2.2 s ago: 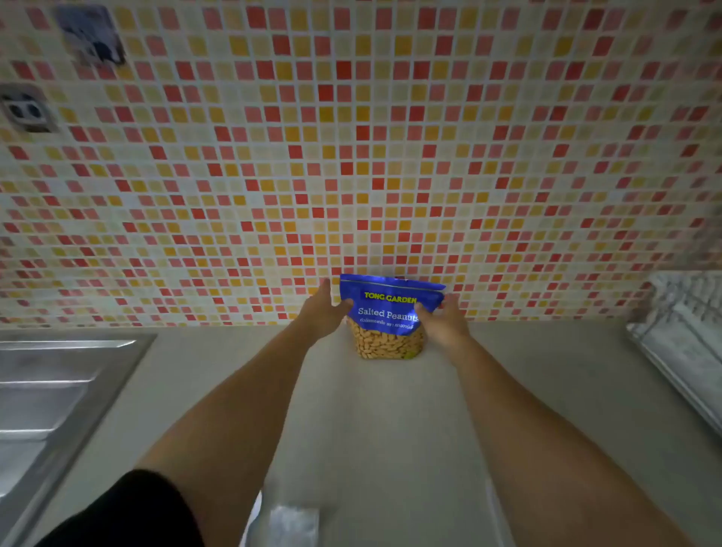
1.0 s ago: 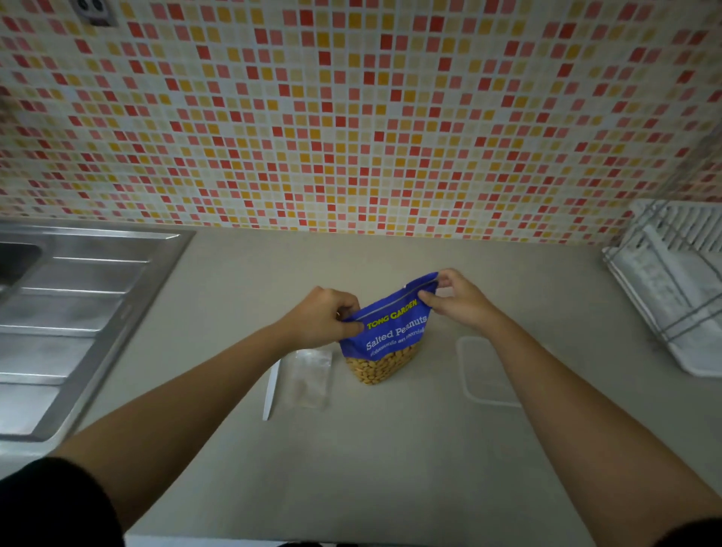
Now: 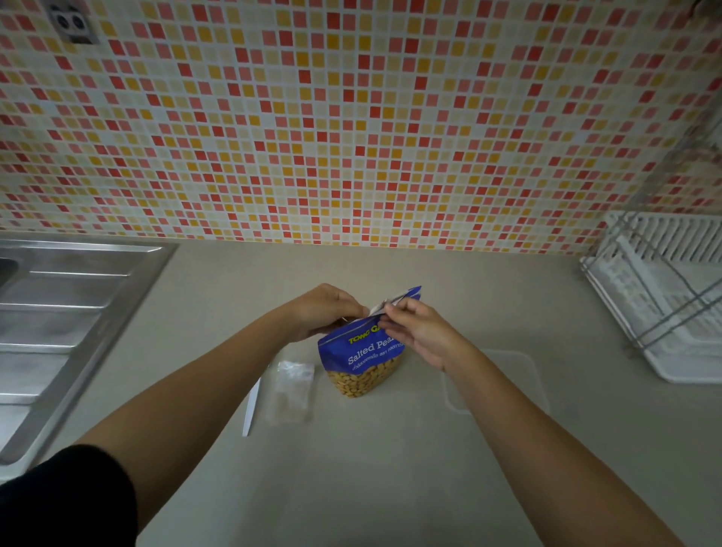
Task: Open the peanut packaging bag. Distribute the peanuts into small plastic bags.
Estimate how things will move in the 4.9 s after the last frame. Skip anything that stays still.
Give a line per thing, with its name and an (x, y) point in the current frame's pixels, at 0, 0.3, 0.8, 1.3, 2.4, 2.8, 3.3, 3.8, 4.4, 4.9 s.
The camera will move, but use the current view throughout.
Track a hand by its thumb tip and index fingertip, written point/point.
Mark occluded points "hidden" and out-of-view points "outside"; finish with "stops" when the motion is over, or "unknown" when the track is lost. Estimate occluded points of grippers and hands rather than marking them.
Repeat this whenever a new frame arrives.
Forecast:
blue salted peanut pouch: (363, 352) (362, 351) (361, 351) (362, 350) (369, 321) stops
small clear zip bag: hidden hidden hidden hidden hidden hidden hidden (295, 384) (295, 387) (314, 393)
left hand: (369, 313)/(367, 322) (366, 313)/(364, 319) (360, 304)/(357, 308) (356, 297)/(352, 297) (332, 294)/(329, 294) (332, 292)/(329, 292) (322, 309)/(320, 292) (282, 396)/(269, 385) (284, 391)/(282, 391) (314, 390)/(311, 391)
right hand: (384, 306)/(389, 312) (379, 302)/(379, 315) (380, 307)/(378, 316) (393, 320)/(392, 333) (410, 302)/(415, 304) (406, 302)/(406, 298) (406, 318)/(416, 303) (360, 429)/(374, 410) (360, 430)/(375, 407) (356, 393)/(352, 400)

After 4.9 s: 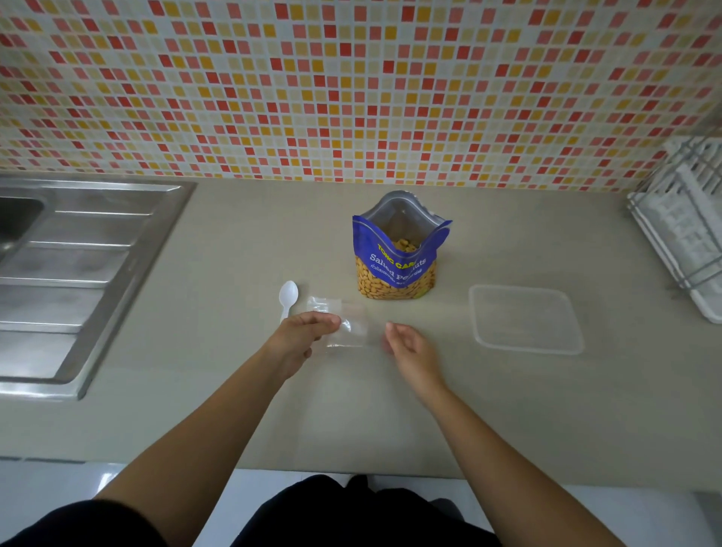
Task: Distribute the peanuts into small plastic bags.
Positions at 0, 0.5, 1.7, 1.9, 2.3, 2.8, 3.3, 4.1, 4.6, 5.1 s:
white plastic spoon: (285, 308) (285, 308) (285, 308) (285, 308) (285, 308) hidden hidden (282, 320) (282, 264) (382, 177)
small clear zip bag: (342, 325) (374, 346) (427, 256) (427, 255) (424, 254) (422, 252) (423, 259) (423, 254) (430, 248) (440, 245)
left hand: (342, 322)/(340, 322) (354, 315)/(356, 311) (400, 254)/(404, 238) (399, 251)/(405, 235) (385, 248)/(401, 235) (397, 241)/(405, 237) (406, 241)/(410, 241) (289, 307)/(271, 305) (289, 256)/(285, 265) (364, 182)/(359, 169)
right hand: (383, 326)/(379, 332) (374, 336)/(379, 314) (442, 248)/(444, 214) (442, 245)/(448, 209) (448, 247)/(449, 212) (401, 284)/(420, 217) (403, 266)/(413, 240) (405, 249)/(425, 222) (414, 242)/(433, 221) (425, 233)/(446, 215)

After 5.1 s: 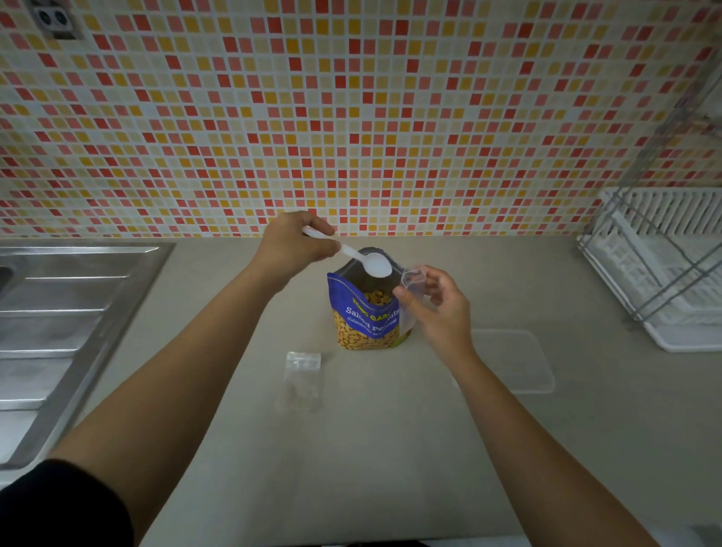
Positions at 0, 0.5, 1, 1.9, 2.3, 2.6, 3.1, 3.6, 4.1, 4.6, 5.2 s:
white plastic spoon: (349, 250) (364, 274) (371, 276) (336, 253) (343, 241) (365, 227) (342, 218) (374, 282) (354, 264) (333, 245) (374, 222)
small clear zip bag: (412, 298) (411, 294) (411, 295) (398, 281) (396, 278) (399, 277) (403, 277) (414, 279) (412, 277) (400, 280) (400, 278)
left hand: (338, 244)/(332, 233) (373, 250)/(363, 249) (366, 254)/(365, 265) (305, 226)/(310, 234) (317, 211)/(321, 220) (356, 193)/(353, 208) (339, 185)/(335, 196) (373, 258)/(363, 275) (331, 238)/(337, 249) (302, 219)/(309, 228) (372, 183)/(368, 200)
right hand: (397, 289)/(415, 270) (397, 285)/(413, 266) (397, 283)/(413, 265) (376, 284)/(399, 262) (372, 278)/(396, 260) (373, 271)/(396, 259) (386, 268)/(409, 256) (396, 269)/(411, 259) (393, 271)/(411, 259) (378, 280)/(401, 259) (375, 272)/(397, 258)

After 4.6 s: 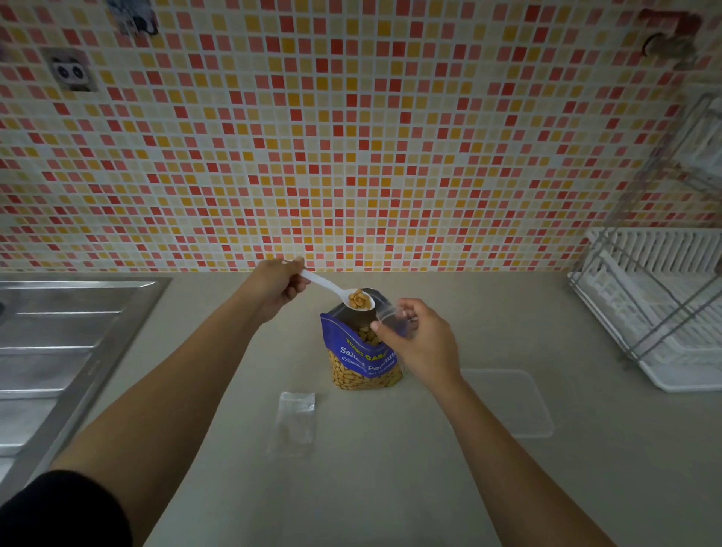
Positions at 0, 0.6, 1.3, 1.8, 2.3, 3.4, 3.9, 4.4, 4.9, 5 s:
white plastic spoon: (329, 285) (370, 265) (344, 313) stops
small clear zip bag: (395, 320) (396, 319) (408, 323) (407, 289) (426, 349) (412, 429) stops
left hand: (299, 260)/(306, 269) (367, 228)/(364, 244) (347, 290)/(336, 295) (395, 317)/(386, 296) (404, 375)/(406, 376) (402, 441)/(391, 466) (293, 420)/(273, 424) (283, 424)/(281, 433) (270, 423)/(270, 418) (270, 423)/(267, 414)
right hand: (373, 322)/(396, 300) (371, 314)/(392, 299) (397, 296)/(420, 288) (394, 261)/(417, 258) (423, 332)/(444, 335) (413, 400)/(415, 388) (345, 455)/(347, 439) (334, 471)/(344, 442) stops

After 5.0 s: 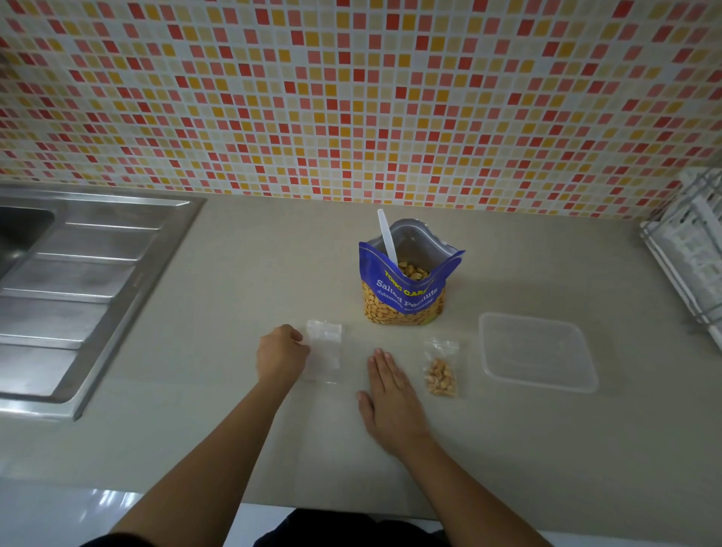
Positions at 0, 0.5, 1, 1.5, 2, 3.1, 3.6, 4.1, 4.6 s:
small clear zip bag: (323, 350) (320, 346) (332, 348) (357, 351) (363, 345) (361, 348) (414, 328) (433, 309) (452, 294)
left hand: (302, 347)/(299, 338) (301, 345)/(302, 347) (316, 346)/(309, 343) (309, 328)/(299, 326) (345, 334)/(347, 331) (330, 340)/(338, 339) (382, 316)/(384, 312) (409, 298)/(418, 297) (398, 214)/(385, 203)
right hand: (363, 396)/(374, 367) (362, 383)/(373, 359) (341, 350)/(355, 341) (369, 345)/(367, 347) (362, 345)/(373, 329) (368, 347)/(377, 326) (395, 354)/(422, 298) (412, 325)/(430, 282) (430, 301)/(445, 271)

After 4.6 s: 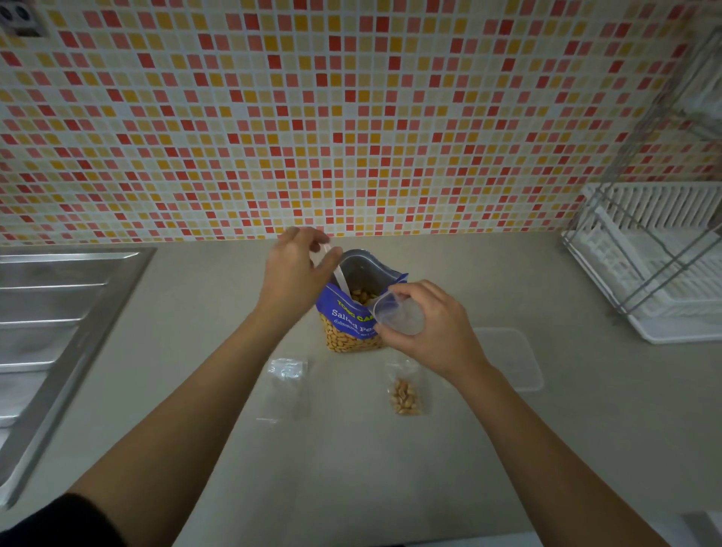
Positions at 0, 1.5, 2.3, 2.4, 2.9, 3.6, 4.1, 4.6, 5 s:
white plastic spoon: (337, 272) (354, 282) (323, 253) (324, 249) (367, 217) (324, 216) (358, 288) (352, 274) (336, 272)
small clear zip bag: (398, 315) (401, 285) (390, 280) (386, 280) (391, 271) (403, 270) (403, 280) stops
left hand: (340, 247)/(328, 238) (342, 255)/(346, 262) (293, 233)/(300, 238) (297, 228)/(303, 233) (372, 192)/(368, 189) (307, 182)/(310, 187) (356, 258)/(350, 266) (338, 247)/(339, 255) (305, 245)/(312, 256)
right hand: (378, 324)/(389, 295) (387, 290)/(400, 267) (370, 289)/(388, 264) (368, 289)/(384, 265) (368, 268)/(387, 247) (386, 264)/(405, 247) (387, 275)/(401, 262) (386, 275)/(400, 261) (380, 279)/(399, 261)

